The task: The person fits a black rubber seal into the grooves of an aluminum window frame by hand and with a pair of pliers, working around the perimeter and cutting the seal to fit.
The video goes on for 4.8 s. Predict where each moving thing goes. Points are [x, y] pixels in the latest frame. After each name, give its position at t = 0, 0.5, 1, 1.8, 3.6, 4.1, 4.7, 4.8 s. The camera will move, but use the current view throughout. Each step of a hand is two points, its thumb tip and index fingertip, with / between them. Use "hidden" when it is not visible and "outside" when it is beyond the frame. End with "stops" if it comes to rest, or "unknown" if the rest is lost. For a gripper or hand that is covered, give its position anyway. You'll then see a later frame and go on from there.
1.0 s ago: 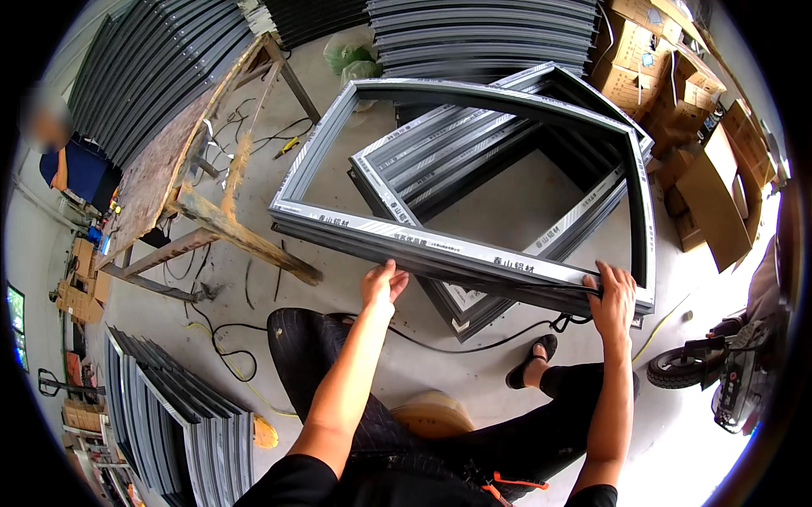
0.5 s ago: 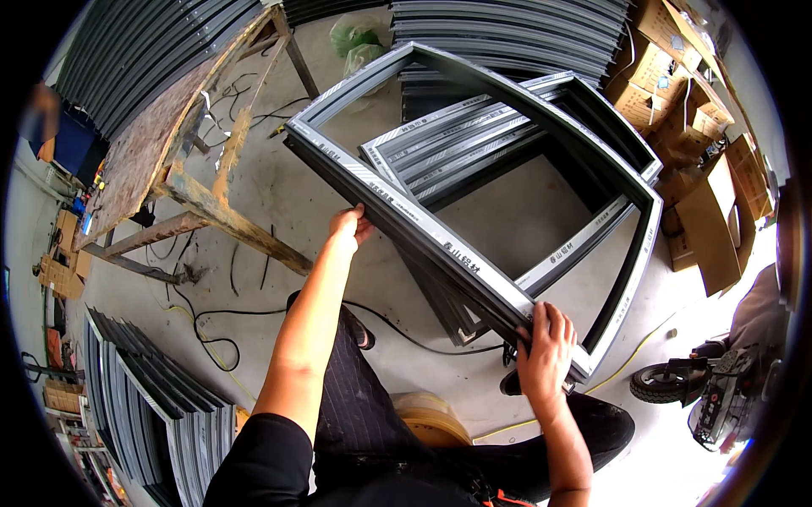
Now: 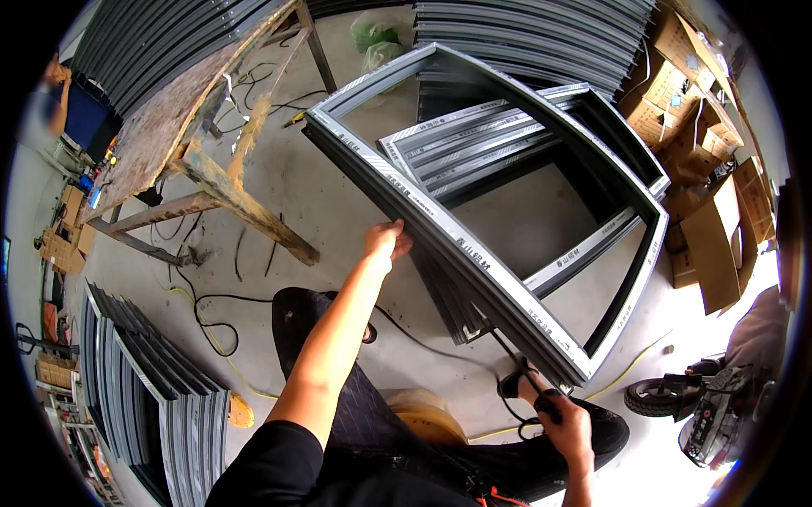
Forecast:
gray aluminum window frame: [492, 203] [501, 209] stops
black rubber seal strip: [529, 384] [570, 397] [575, 393] [574, 391] [484, 343] [493, 418] [492, 415] [493, 411]
left hand: [401, 219]/[404, 228] [412, 232]/[414, 239] [428, 248]/[426, 254] [457, 278]/[444, 280] [406, 208]/[410, 222] [426, 257]/[430, 267] stops
right hand: [542, 415]/[552, 404] [574, 405]/[584, 403] [577, 397]/[588, 396] [576, 395]/[586, 394] [509, 359]/[518, 349] [500, 427]/[507, 419] [500, 420]/[493, 421] [500, 419]/[496, 419]

